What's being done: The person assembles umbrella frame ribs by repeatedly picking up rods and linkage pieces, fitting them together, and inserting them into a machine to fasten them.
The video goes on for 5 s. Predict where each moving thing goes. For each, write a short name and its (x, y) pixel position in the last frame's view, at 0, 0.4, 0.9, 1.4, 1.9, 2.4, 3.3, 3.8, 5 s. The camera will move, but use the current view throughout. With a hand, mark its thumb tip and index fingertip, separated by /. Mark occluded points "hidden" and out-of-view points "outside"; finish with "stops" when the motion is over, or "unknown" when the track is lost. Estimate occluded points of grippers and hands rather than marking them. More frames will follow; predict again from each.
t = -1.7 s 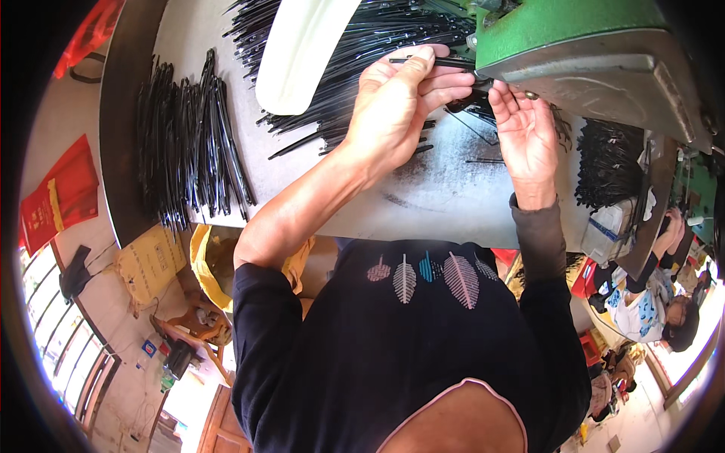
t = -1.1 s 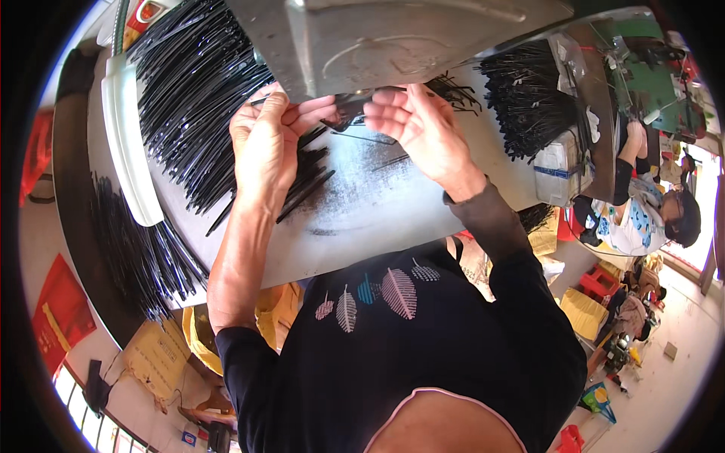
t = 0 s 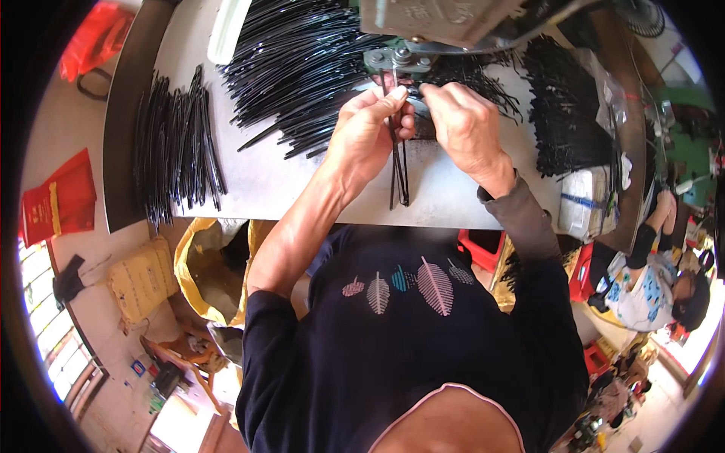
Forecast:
black folding umbrella rib assembly: (394, 138) (395, 127) (384, 134) (386, 124) (379, 124) (391, 121) (337, 115) (212, 139) (212, 139)
thin black tipped rod: hidden (461, 147) (446, 143) (443, 139) (423, 143) (410, 151) hidden hidden hidden
short black strut: hidden hidden hidden hidden hidden hidden (349, 139) (348, 140) (377, 80)
thin hooked linkage wire: hidden hidden hidden hidden hidden hidden (403, 107) (405, 107) (407, 88)
left hand: (400, 90)/(404, 93) (408, 79)/(410, 83) (398, 79)/(393, 63) (407, 68)/(405, 53) (409, 69)/(405, 55) (416, 65)/(401, 54) (363, 57)/(358, 58) (335, 157)/(333, 145) (383, 73)/(389, 74)
right hand: (428, 108)/(422, 95) (421, 76)/(419, 79) (407, 75)/(403, 78) (420, 64)/(412, 67) (414, 87)/(408, 116) (407, 100)/(397, 133) (410, 99)/(412, 104) (418, 109)/(418, 102) (406, 96)/(401, 91)

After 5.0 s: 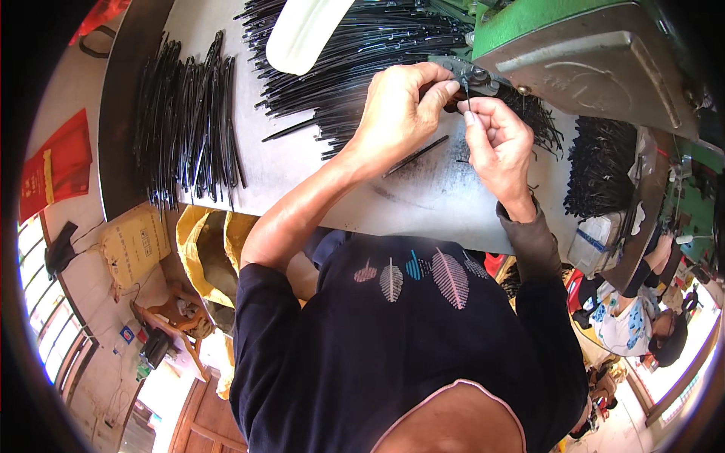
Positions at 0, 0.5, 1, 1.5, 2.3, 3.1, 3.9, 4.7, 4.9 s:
short black strut: (436, 88) (438, 87) (459, 83) (468, 89) (463, 193) (474, 196) (476, 123) (484, 117) (486, 116)
thin hooked linkage wire: (469, 108) (471, 105) (486, 100) (485, 95) (465, 197) hidden hidden hidden hidden
black folding umbrella rib assembly: hidden hidden hidden hidden (379, 64) (376, 117) (386, 106) (399, 96) (402, 101)
thin hooked linkage wire: hidden hidden hidden hidden hidden (453, 187) (469, 104) (478, 99) (480, 102)
left hand: (449, 86)/(453, 87) (451, 84)/(454, 87) (458, 87)/(461, 80) (458, 110)/(464, 74) (402, 54)/(413, 45) (437, 110)/(454, 93) (450, 83)/(452, 70) (461, 83)/(468, 72) (456, 100)/(467, 63)
right hand: (466, 116)/(462, 109) (467, 109)/(462, 102) (484, 101)/(473, 96) (487, 90)/(469, 100) (458, 192)/(470, 190) (471, 191)/(469, 183) (467, 109)/(466, 97) (478, 104)/(473, 93) (477, 102)/(470, 95)

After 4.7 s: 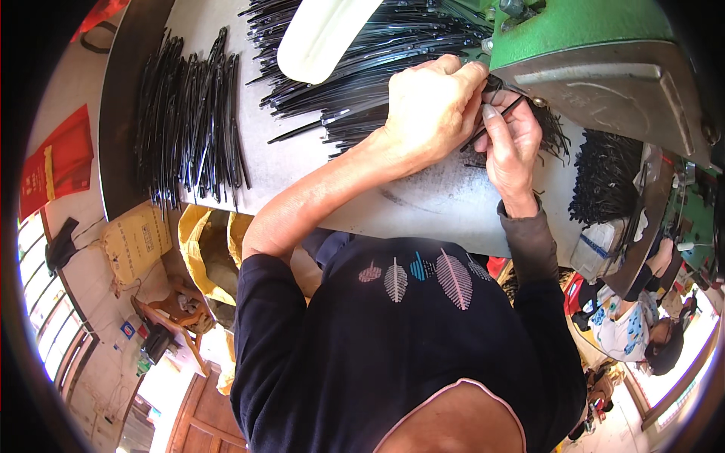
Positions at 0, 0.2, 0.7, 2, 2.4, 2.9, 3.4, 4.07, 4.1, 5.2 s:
short black strut: (493, 122) (495, 121) (471, 121) hidden hidden hidden hidden hidden hidden hidden
black folding umbrella rib assembly: (408, 100) (412, 104) (429, 110) (472, 70) (473, 69) (474, 72) (472, 69) (453, 73) (454, 71) (428, 147)
left hand: (471, 88)/(479, 77) (466, 105)/(478, 68) (420, 112)/(426, 101) (443, 52)/(456, 57) (445, 52)/(458, 55) (450, 57)/(460, 58) (445, 52)/(455, 56) (437, 58)/(452, 70) (438, 61)/(452, 73) (446, 105)/(448, 112)
right hand: (488, 109)/(483, 98) (487, 108)/(480, 100) (497, 111)/(477, 111) (554, 101)/(532, 82) (551, 104)/(531, 86) (554, 105)/(533, 87) (551, 104)/(529, 88) (537, 136)/(518, 132) (533, 151)/(517, 149) (472, 118)/(470, 102)

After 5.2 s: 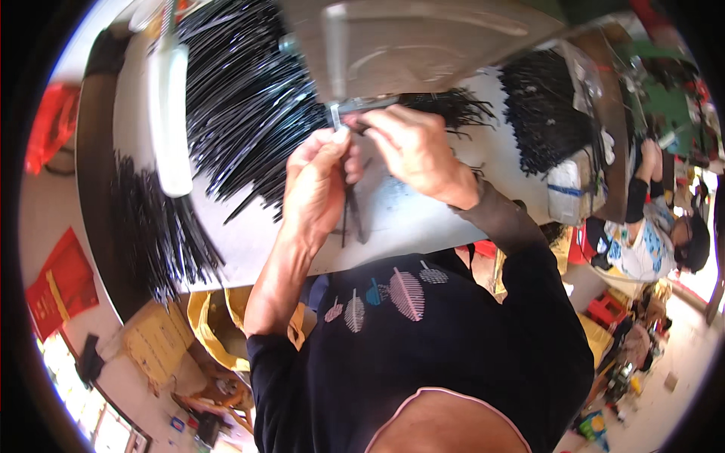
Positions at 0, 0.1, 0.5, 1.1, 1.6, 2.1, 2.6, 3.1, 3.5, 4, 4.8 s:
black folding umbrella rib assembly: (346, 176) (357, 174) (352, 170) (356, 168) (353, 168) (365, 169) (362, 159) (368, 165) (332, 185) (210, 224) (210, 224)
thin black tipped rod: (419, 153) (423, 178) (421, 179) (421, 178) (412, 162) (387, 203) (386, 199) (394, 202) hidden hidden hidden
short black strut: (351, 185) (351, 185) (351, 185) (351, 185) (351, 185) (351, 185) (351, 185) (351, 185) (351, 185) (354, 181) (314, 162)
thin hooked linkage wire: hidden hidden hidden hidden hidden hidden hidden hidden (407, 177) (402, 171) (425, 135)
left hand: (342, 133)/(347, 139) (357, 129)/(363, 131) (364, 119)/(362, 110) (369, 115)/(368, 93) (371, 113)/(366, 92) (377, 109)/(368, 87) (375, 94)/(367, 82) (375, 97)/(368, 89) (343, 100)/(335, 91) (353, 201)/(342, 197) (317, 175)/(314, 159)
right hand: (372, 132)/(364, 120) (373, 120)/(373, 118) (378, 105)/(377, 113) (388, 97)/(381, 109) (387, 109)/(385, 138) (376, 145)/(374, 181) (375, 128)/(373, 164) (383, 135)/(376, 165) (430, 180)/(432, 148) (421, 172)/(415, 162) (423, 145)/(424, 141)

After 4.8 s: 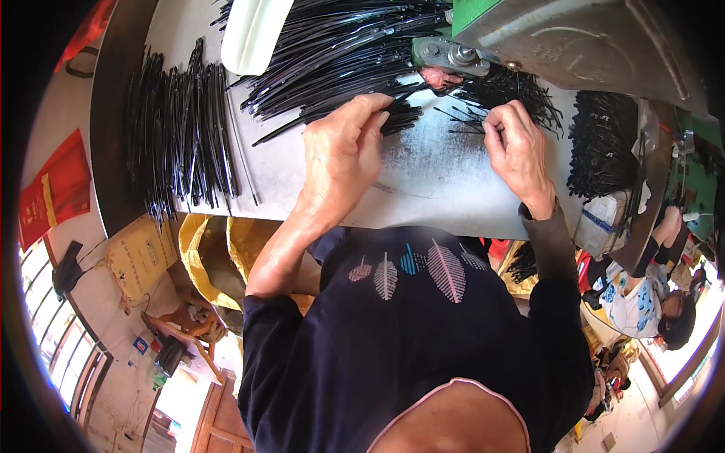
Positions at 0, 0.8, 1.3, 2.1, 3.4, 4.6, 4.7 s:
short black strut: (385, 104) (433, 70) (440, 67) (452, 64) (450, 185) (483, 105) (486, 104)
thin hooked linkage wire: (498, 119) (467, 88) (473, 86) (479, 78) (437, 182) hidden hidden
black folding umbrella rib assembly: hidden hidden hidden hidden (370, 67) (383, 86) (387, 84)
left hand: (381, 119)/(384, 101) (421, 86)/(438, 64) (423, 79)/(441, 60) (432, 75)/(455, 50) (391, 60)/(412, 42) (427, 75)/(444, 53) (434, 72)/(451, 51)
right hand: (490, 127)/(494, 124) (465, 88)/(460, 80) (471, 89)/(464, 80) (478, 78)/(468, 72) (455, 181)/(449, 177) (467, 99)/(462, 88) (471, 97)/(466, 87)

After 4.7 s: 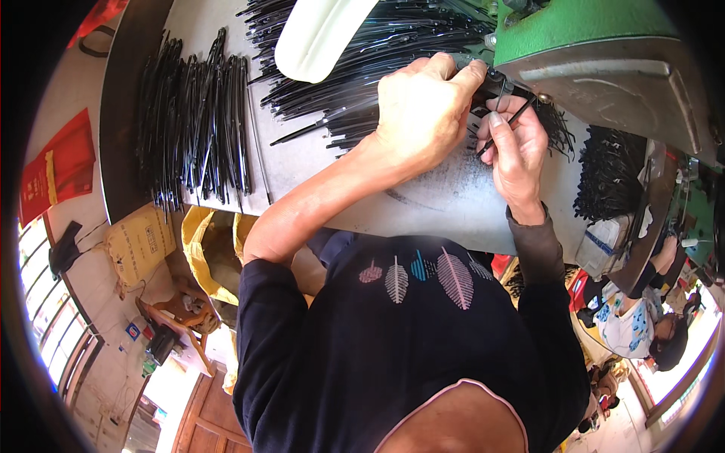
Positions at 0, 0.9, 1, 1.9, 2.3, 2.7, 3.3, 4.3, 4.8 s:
short black strut: (506, 125) (468, 115) (466, 114) hidden hidden hidden hidden hidden hidden
black folding umbrella rib assembly: (413, 96) (429, 110) (427, 110) (474, 72) (479, 66) (481, 66) (478, 63) (499, 144) (466, 159)
left hand: (460, 88)/(479, 71) (425, 117)/(419, 132) (423, 115)/(419, 133) (443, 55)/(457, 55) (456, 50)/(466, 55) (460, 50)/(468, 55) (457, 50)/(463, 53) (480, 111)/(480, 112) (478, 118)/(485, 115)
right hand: (492, 116)/(488, 106) (484, 100)/(462, 99) (484, 99)/(456, 92) (550, 101)/(532, 86) (552, 99)/(534, 85) (553, 100)/(536, 85) (551, 98)/(534, 87) (624, 146)/(629, 140) (521, 131)/(526, 123)

